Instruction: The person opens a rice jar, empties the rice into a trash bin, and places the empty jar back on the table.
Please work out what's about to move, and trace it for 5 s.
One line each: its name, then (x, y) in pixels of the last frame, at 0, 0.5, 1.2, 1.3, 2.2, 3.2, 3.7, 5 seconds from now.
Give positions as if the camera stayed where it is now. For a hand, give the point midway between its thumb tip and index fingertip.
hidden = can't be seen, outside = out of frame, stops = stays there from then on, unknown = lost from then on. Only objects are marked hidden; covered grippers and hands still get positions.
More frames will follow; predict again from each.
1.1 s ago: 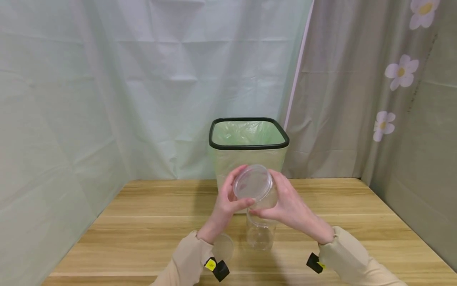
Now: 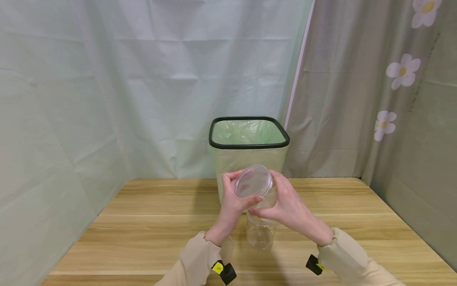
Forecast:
clear plastic jar with rice: (261, 189) (263, 191) (263, 193) (264, 193) (266, 188) (274, 188) (277, 187) (291, 188)
round translucent jar lid: (253, 183) (255, 184) (255, 186) (256, 186) (250, 180) (227, 182) (221, 183) (195, 198)
left hand: (242, 185) (244, 186) (246, 184) (246, 184) (242, 178) (218, 183) (211, 183) (188, 199)
right hand: (250, 191) (253, 192) (251, 195) (251, 194) (255, 189) (264, 188) (267, 186) (281, 186)

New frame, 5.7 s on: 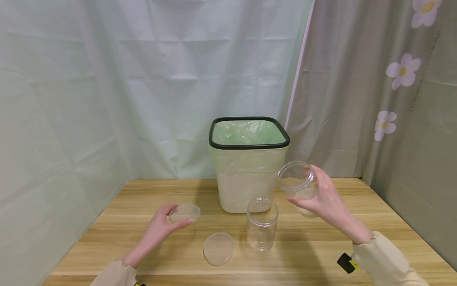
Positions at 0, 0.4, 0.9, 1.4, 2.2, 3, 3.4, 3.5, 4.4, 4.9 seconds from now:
clear plastic jar with rice: (301, 188) (304, 186) (310, 182) (313, 178) (316, 175) (317, 174) (317, 173) (316, 172) (315, 166) (314, 158)
round translucent jar lid: (184, 214) (182, 221) (180, 233) (180, 239) (180, 242) stops
left hand: (175, 213) (173, 220) (172, 232) (171, 238) (171, 245) (177, 221) (183, 210) (185, 207) (192, 179) (192, 163)
right hand: (290, 184) (295, 181) (301, 176) (305, 173) (307, 169) (308, 167) (308, 166) (308, 165) (307, 160) (307, 153)

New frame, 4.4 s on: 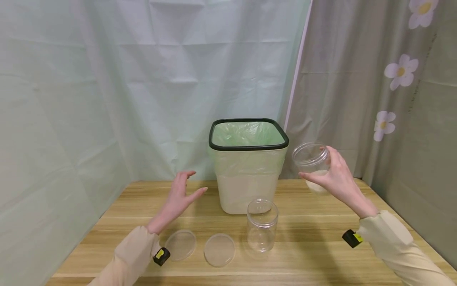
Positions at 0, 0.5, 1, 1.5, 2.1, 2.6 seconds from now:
clear plastic jar with rice: (314, 166) (313, 159) (314, 155) (313, 152) (310, 148) (308, 142)
left hand: (192, 180) (192, 165) (197, 155) (202, 141) (204, 124) (205, 125)
right hand: (306, 161) (306, 154) (306, 149) (305, 145) (302, 141) (301, 135)

